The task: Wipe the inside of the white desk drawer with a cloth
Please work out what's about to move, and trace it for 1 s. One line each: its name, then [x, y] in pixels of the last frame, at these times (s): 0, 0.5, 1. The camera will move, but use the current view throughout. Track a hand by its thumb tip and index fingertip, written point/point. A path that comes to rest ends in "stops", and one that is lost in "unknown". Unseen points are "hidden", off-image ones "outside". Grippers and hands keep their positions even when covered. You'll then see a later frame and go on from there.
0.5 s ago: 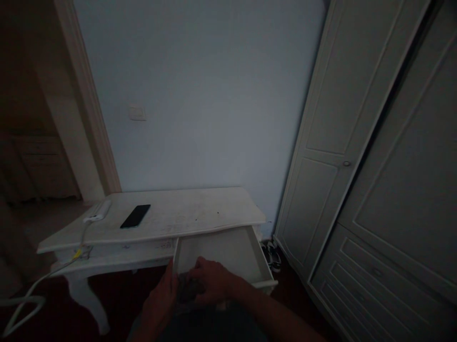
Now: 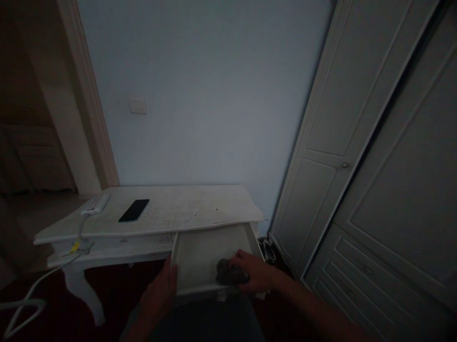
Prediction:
gray cloth: [231, 274] [178, 286] [222, 275]
right hand: [237, 297]/[227, 270] [182, 314]/[179, 282] [228, 293]/[218, 274]

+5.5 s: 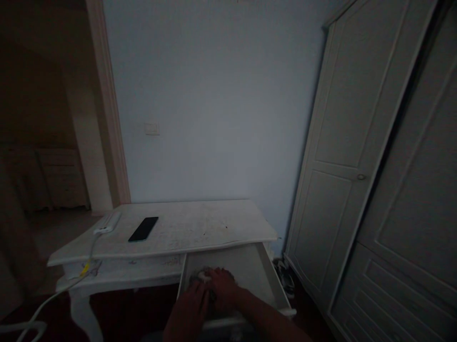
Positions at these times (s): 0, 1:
gray cloth: [202, 283] [201, 272]
left hand: [205, 297]/[209, 290] [202, 298]/[204, 307]
right hand: [203, 309]/[199, 290] [203, 294]/[199, 272]

